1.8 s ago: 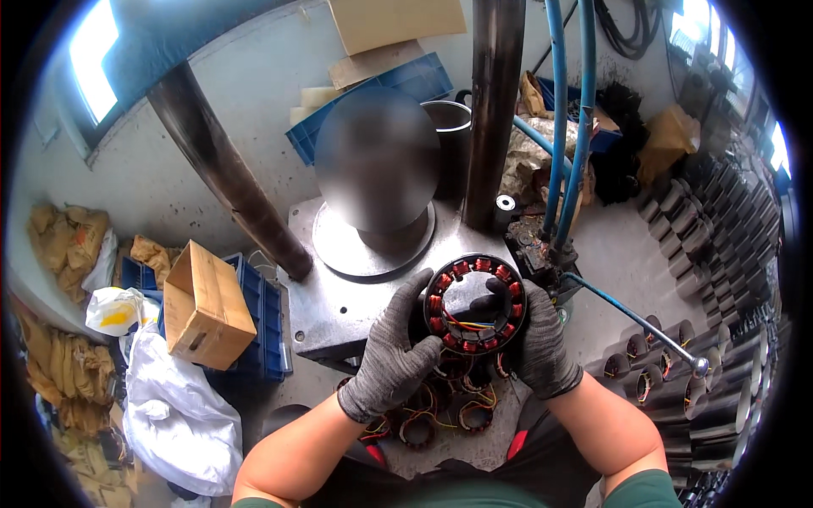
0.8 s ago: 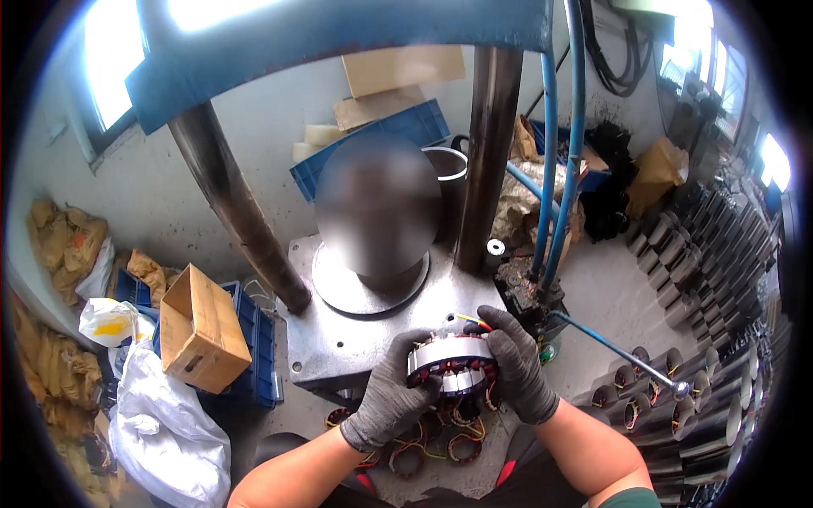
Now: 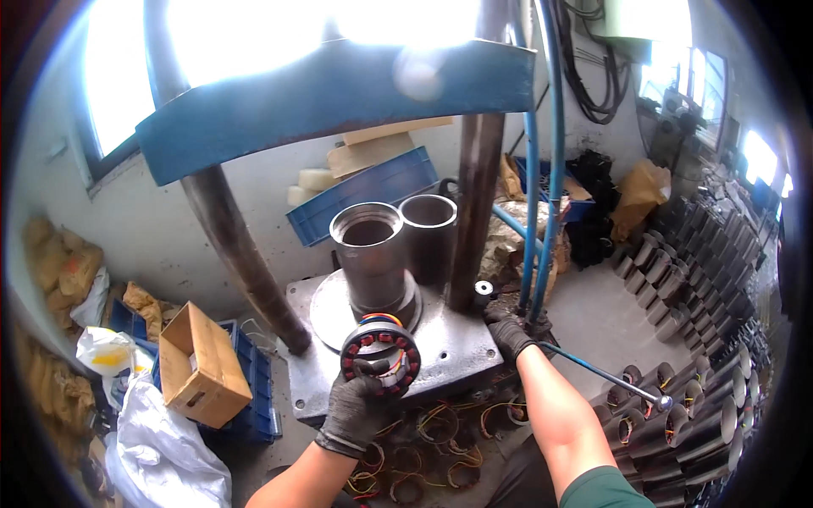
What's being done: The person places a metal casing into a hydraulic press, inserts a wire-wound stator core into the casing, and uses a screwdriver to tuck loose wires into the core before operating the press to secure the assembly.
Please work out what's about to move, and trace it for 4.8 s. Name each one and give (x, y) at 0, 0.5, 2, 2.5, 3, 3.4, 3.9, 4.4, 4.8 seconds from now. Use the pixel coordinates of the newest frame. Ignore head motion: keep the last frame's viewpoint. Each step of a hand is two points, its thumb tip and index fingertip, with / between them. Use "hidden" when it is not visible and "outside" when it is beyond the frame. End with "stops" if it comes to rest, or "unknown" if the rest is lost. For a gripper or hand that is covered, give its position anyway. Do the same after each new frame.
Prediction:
wire-wound stator core: (380, 358) (374, 361) (380, 355) (403, 362) (413, 361) (427, 364) (407, 362) stops
left hand: (382, 384)/(389, 348) (378, 387)/(373, 346) (378, 382)/(383, 351) (405, 386)/(414, 368) (413, 391)/(414, 358) (422, 391)/(409, 358) (408, 393)/(409, 356) (409, 392)/(407, 379) (412, 393)/(410, 379)
right hand: (487, 320)/(481, 315) (493, 319)/(484, 308) (534, 320)/(528, 304) (483, 414)/(457, 408) (482, 400)/(464, 394) (466, 402)/(453, 391) (468, 411)/(459, 398) (463, 425)/(452, 416) (459, 419)/(449, 410)

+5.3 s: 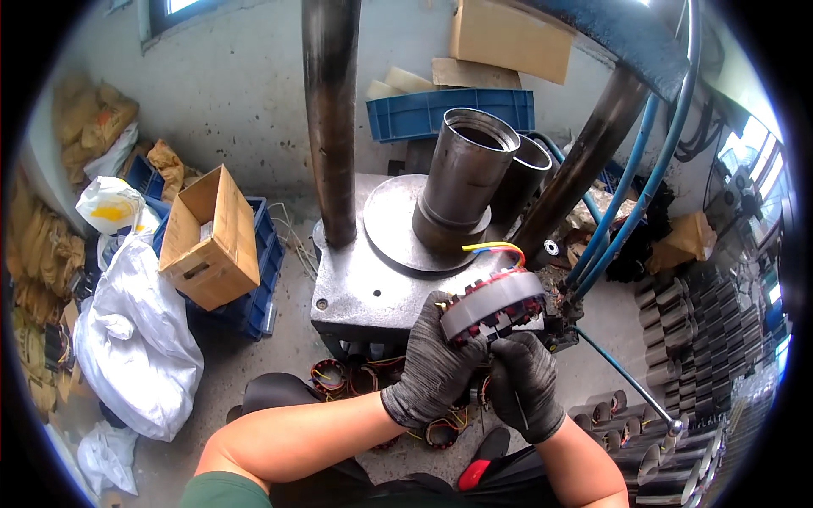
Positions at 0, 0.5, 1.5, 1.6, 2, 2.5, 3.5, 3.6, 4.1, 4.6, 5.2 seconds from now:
wire-wound stator core: (493, 307) (478, 295) (486, 319) (490, 323) (495, 321) (495, 326) (456, 298) (452, 296) (450, 301) (462, 312) (462, 314)
thin metal rod: (512, 381) (517, 382) (548, 350) (548, 353) (555, 345) (557, 352) (527, 356) (543, 351) (552, 359) (554, 351) (545, 356)
left hand: (481, 338)/(467, 304) (476, 331)/(475, 293) (484, 352)/(494, 325) (489, 346)/(493, 323) (489, 325)/(473, 303) (487, 330)/(476, 312) (441, 320)/(438, 261) (436, 319)/(435, 258) (428, 321)/(434, 257) (444, 331)/(448, 261) (454, 335)/(452, 269)
right hand: (495, 363)/(494, 346) (500, 364)/(497, 347) (508, 336)/(525, 315) (512, 334)/(528, 317) (518, 330)/(529, 313) (522, 331)/(531, 310) (504, 344)/(493, 329) (529, 342)/(515, 327) (549, 360)/(529, 347) (554, 347)/(535, 336) (537, 349)/(518, 343)

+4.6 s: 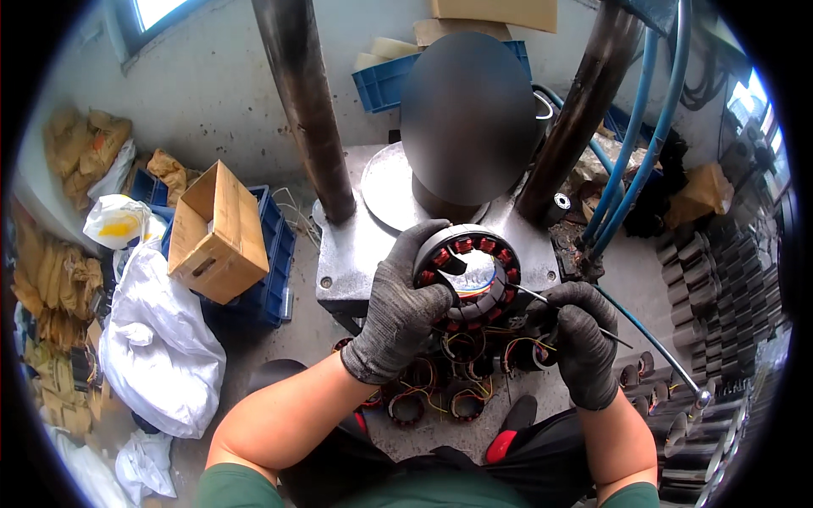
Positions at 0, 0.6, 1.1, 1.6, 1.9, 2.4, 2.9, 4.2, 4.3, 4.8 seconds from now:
wire-wound stator core: (466, 277) (465, 280) (467, 282) (467, 283) (463, 287) (467, 300) (468, 307) (476, 329) (478, 330) (473, 325)
thin metal rod: (569, 315) (560, 321) (548, 336) (519, 349) (543, 335) (572, 317) (563, 334) (584, 327) (583, 328) (529, 366)
left hand: (447, 300)/(447, 224) (458, 303)/(451, 232) (464, 308)/(455, 237) (474, 297)/(455, 242) (444, 299)/(450, 241) (447, 310)/(462, 249) (448, 320)/(463, 257) (466, 340)/(484, 284) (470, 341)/(485, 284) (462, 339)/(474, 279)
right hand: (568, 311)/(548, 299) (550, 313)/(530, 308) (534, 323)/(519, 315) (499, 328)/(496, 320) (522, 325)/(515, 318) (561, 312)/(547, 304) (539, 324)/(532, 319) (561, 325)/(548, 325) (558, 327)/(546, 326) (505, 356)/(514, 340)

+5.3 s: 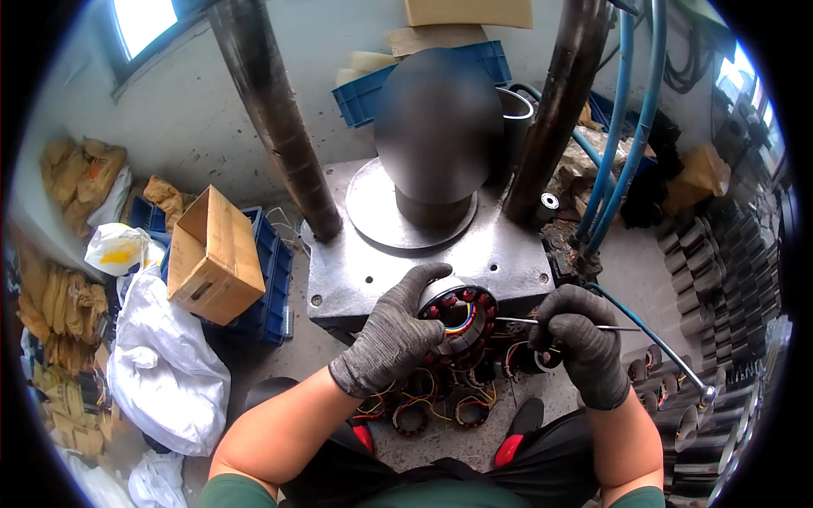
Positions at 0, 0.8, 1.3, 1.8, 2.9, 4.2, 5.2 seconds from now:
wire-wound stator core: (456, 319) (464, 328) (458, 317) (462, 324) (411, 271) (416, 273) (439, 265)
thin metal rod: (567, 324) (527, 359) (529, 354) (563, 292) hidden hidden hidden
orange-handled screwdriver: hidden hidden hidden hidden hidden (556, 338) (466, 318)
left hand: (450, 334)/(449, 273) (460, 337)/(455, 279) (447, 315)/(459, 287) (443, 317)/(454, 307) (419, 286)/(421, 247) (424, 287)/(421, 237) (442, 299)/(437, 234)
right hand: (554, 322)/(538, 321) (500, 348)/(496, 338) (512, 335)/(506, 322) (552, 290)/(544, 274) (548, 257)/(534, 233) (548, 348)/(550, 330) (471, 339)/(462, 314)

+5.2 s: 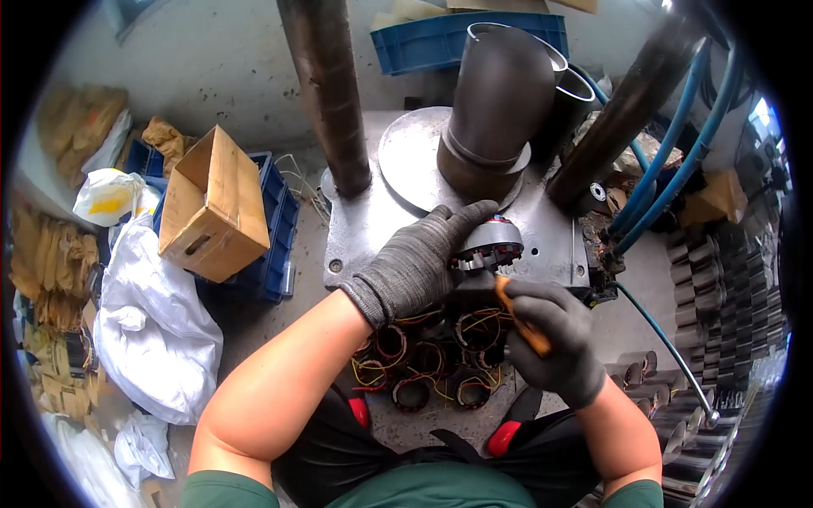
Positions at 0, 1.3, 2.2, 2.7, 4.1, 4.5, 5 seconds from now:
wire-wound stator core: (486, 243) (489, 232) (488, 235) (495, 264) (510, 249) (499, 236) (510, 239)
orange-handled screwdriver: (516, 309) (519, 303) (505, 296) (565, 301) (539, 303) (541, 275) (563, 285)
left hand: (485, 281)/(488, 207) (491, 275)/(484, 194) (489, 279)/(491, 199) (476, 291)/(495, 214) (484, 248)/(496, 197) stops
right hand: (515, 331)/(516, 304) (522, 317)/(513, 289) (512, 315)/(502, 285) (565, 329)/(568, 289) (533, 322)/(534, 291) (551, 285)/(537, 280) (594, 264)/(565, 268)

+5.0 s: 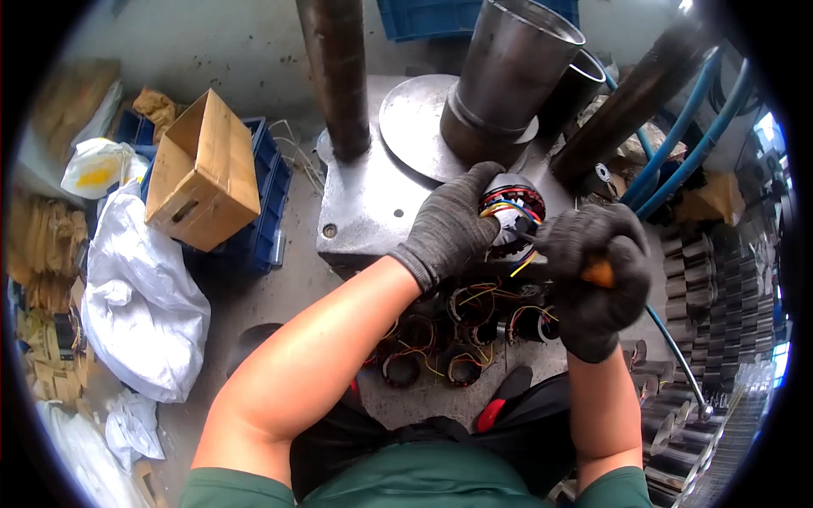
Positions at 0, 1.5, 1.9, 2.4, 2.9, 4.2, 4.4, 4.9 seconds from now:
wire-wound stator core: (509, 211) (512, 213) (481, 201) (448, 187) (421, 170) (564, 303) (550, 312) (586, 296)
orange-handled screwdriver: (569, 258) (562, 258) (566, 287) (570, 318) hidden hidden hidden hidden
left hand: (486, 217)/(491, 170) (486, 219)/(495, 172) (473, 206)/(474, 157) (433, 204)/(435, 149) (404, 185)/(404, 141) (529, 295)/(548, 261) (537, 311)/(556, 275) (557, 368)/(609, 293)
right hand: (602, 238)/(572, 240) (598, 237)/(565, 238) (548, 295)/(555, 285) (563, 318)/(569, 306) (488, 300)/(501, 254) (552, 365)/(556, 244) (585, 360)/(557, 256) (654, 282)/(571, 244)

